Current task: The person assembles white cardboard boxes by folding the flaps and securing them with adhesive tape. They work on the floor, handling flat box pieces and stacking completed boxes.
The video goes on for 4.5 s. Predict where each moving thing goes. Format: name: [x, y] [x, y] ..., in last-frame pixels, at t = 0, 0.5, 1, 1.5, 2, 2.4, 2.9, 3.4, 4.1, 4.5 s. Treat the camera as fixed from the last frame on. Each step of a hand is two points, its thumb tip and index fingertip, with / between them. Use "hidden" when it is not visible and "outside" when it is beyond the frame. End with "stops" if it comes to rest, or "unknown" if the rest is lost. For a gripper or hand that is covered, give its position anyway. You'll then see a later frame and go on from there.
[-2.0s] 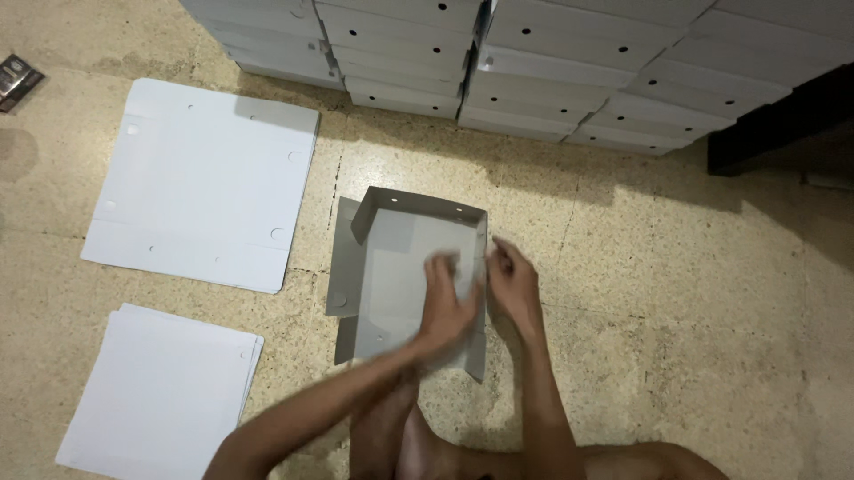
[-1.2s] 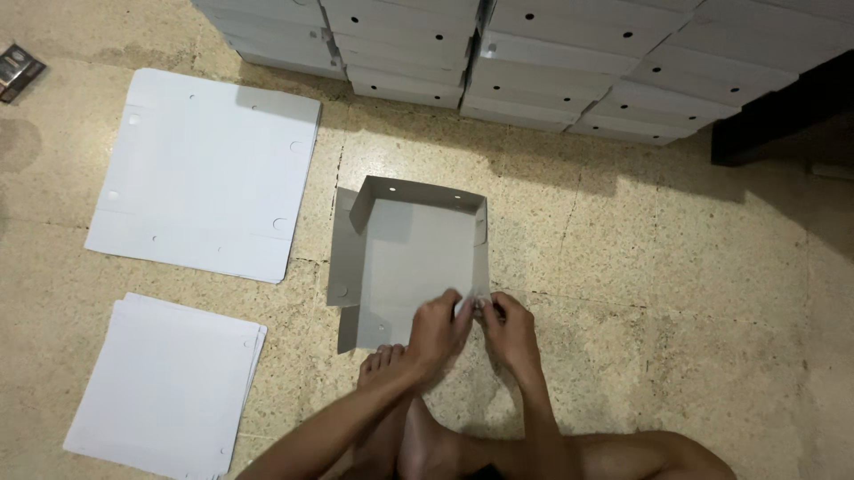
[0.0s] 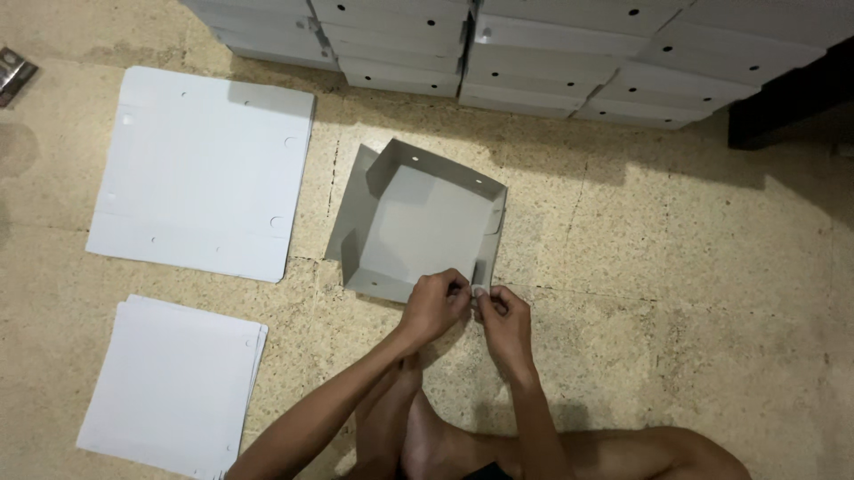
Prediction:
open cardboard box with grey interior: [424, 227] [424, 225] [424, 229] [419, 231] [420, 243] [412, 263] [414, 260] [416, 258] [399, 253] [399, 253]
left hand: [468, 292]/[468, 289] [465, 296]/[467, 293] [462, 301]/[465, 292] [467, 311]/[474, 295] [423, 339]/[428, 333] [361, 289]/[365, 271] [375, 180]/[378, 173] [434, 176]/[419, 171] [458, 326]/[458, 304] [455, 328]/[449, 314]
right hand: [479, 294]/[473, 297] [474, 287]/[468, 295] [468, 297]/[463, 302] [468, 287]/[470, 289] [510, 282]/[515, 272] [498, 241]/[504, 225] [473, 188]/[473, 169] [473, 221]/[472, 215] [454, 295]/[451, 304] [458, 294]/[452, 310]

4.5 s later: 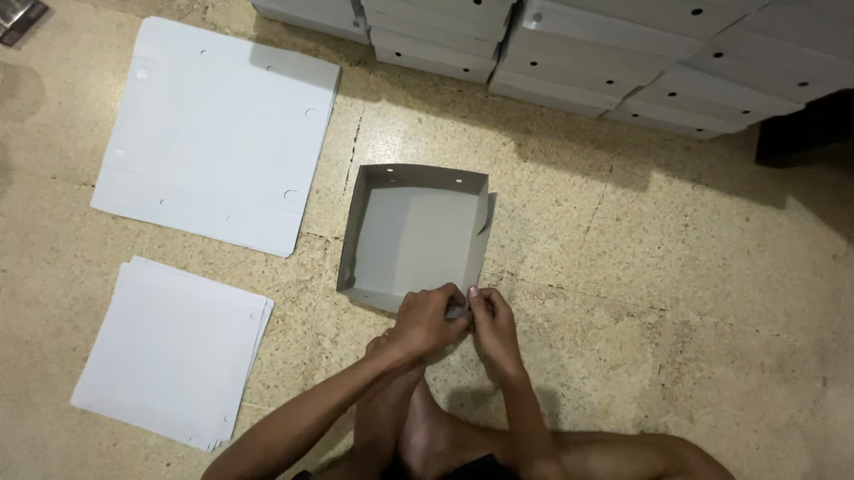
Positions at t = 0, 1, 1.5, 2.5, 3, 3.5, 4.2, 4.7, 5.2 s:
open cardboard box with grey interior: [415, 239] [400, 233] [398, 234] [389, 244] [387, 247] [387, 247] [387, 248] [406, 244] [401, 256]
left hand: [468, 320]/[462, 305] [434, 303]/[438, 300] [439, 305]/[447, 294] [460, 198]/[457, 195] [447, 207]/[451, 204] [454, 220]/[460, 214] [473, 257]/[472, 227] [353, 195]/[342, 139] [356, 197]/[368, 183]
right hand: [473, 285]/[464, 301] [447, 302]/[441, 306] [448, 303]/[442, 307] [469, 205]/[465, 212] [459, 212]/[457, 222] [469, 210]/[464, 222] [455, 211]/[458, 215] [480, 212]/[487, 176] [460, 203]/[449, 200]

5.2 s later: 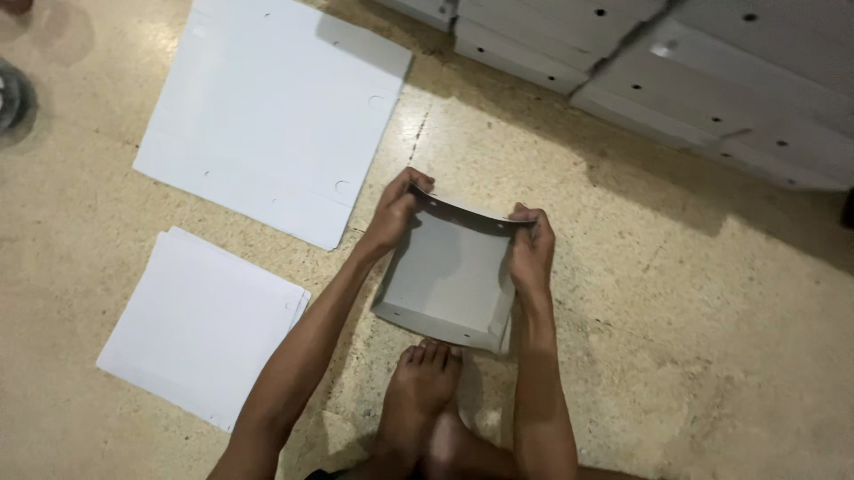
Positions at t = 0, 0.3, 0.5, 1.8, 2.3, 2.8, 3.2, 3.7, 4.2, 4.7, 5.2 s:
open cardboard box with grey interior: [452, 271] [448, 266] [449, 266] [480, 226] [486, 232] [486, 232] [487, 230] [484, 232] [486, 232] [497, 218] [521, 200]
left hand: [415, 202]/[429, 188] [413, 205]/[426, 190] [411, 207]/[423, 190] [436, 171]/[449, 149] [397, 272]/[379, 221] [423, 279]/[413, 242] [422, 279]/[414, 241] [412, 267]/[404, 274] [411, 263]/[401, 272] [421, 250]/[412, 263] [353, 264]/[351, 280]
right hand: [523, 224]/[512, 219] [521, 224]/[513, 224] [518, 222]/[514, 226] [549, 181]/[548, 176] [524, 342]/[562, 268] [523, 314]/[526, 290] [520, 310]/[525, 294] [520, 294]/[528, 309] [532, 287]/[539, 300] [537, 287]/[546, 298] [559, 285]/[552, 297]

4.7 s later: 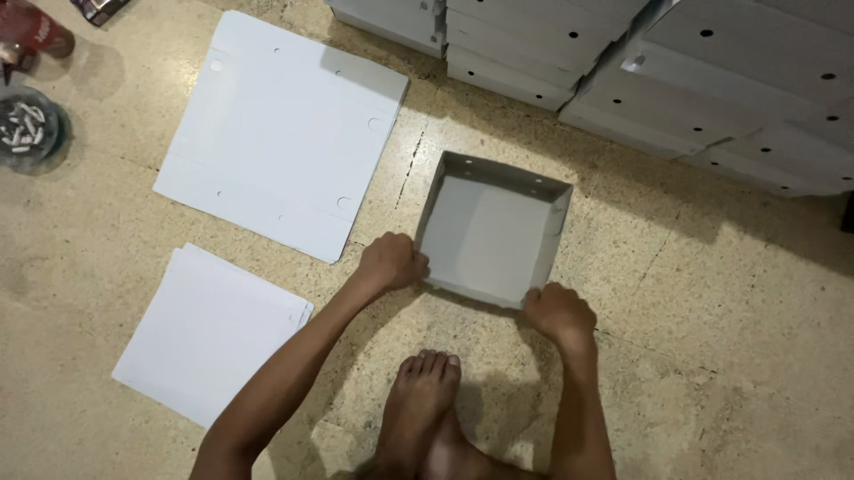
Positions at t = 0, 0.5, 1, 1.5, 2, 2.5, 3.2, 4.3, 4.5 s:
open cardboard box with grey interior: [492, 231] [512, 211] stops
cardboard lid sheet, white with grey underside: [213, 341] [213, 341] [213, 341] [212, 336] [211, 339] [143, 333] [362, 333] [542, 382] [546, 382]
left hand: [418, 262]/[410, 275] [351, 275]/[350, 291] [259, 334]/[248, 322] [260, 328]/[254, 317] [302, 340]/[251, 307] [124, 402]/[88, 351] [248, 298]/[285, 306] [493, 299]/[505, 284] [500, 300]/[510, 285]
right hand: [531, 296]/[543, 308] [548, 291]/[543, 304] [307, 322]/[313, 309] [280, 317]/[300, 300] [270, 315]/[282, 303] [245, 325]/[245, 318] [538, 350]/[540, 302] [658, 371]/[654, 356] [662, 369]/[647, 358]

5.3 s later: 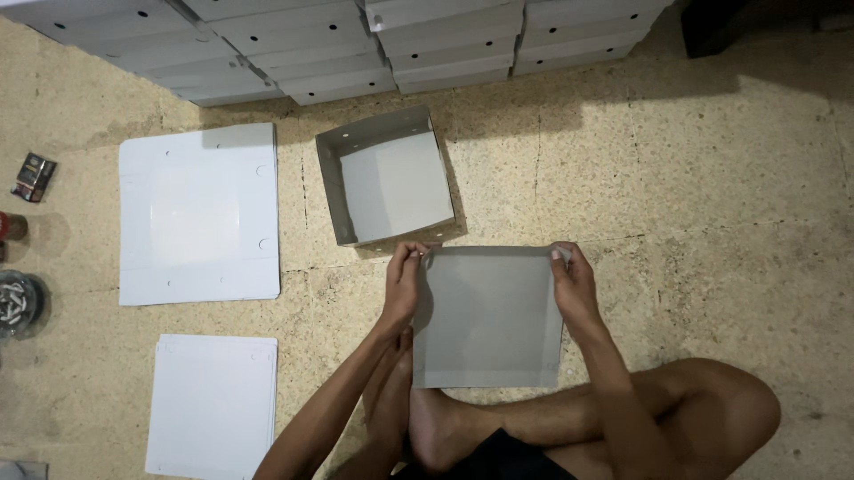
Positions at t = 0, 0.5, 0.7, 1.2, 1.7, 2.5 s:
open cardboard box with grey interior: [387, 179] [387, 179] [387, 179] [387, 179] [387, 179] [368, 180]
left hand: [420, 248]/[432, 251] [424, 251]/[441, 248] [420, 251]/[439, 251] [423, 245]/[437, 241] [438, 252]/[453, 246] [358, 235]/[366, 237]

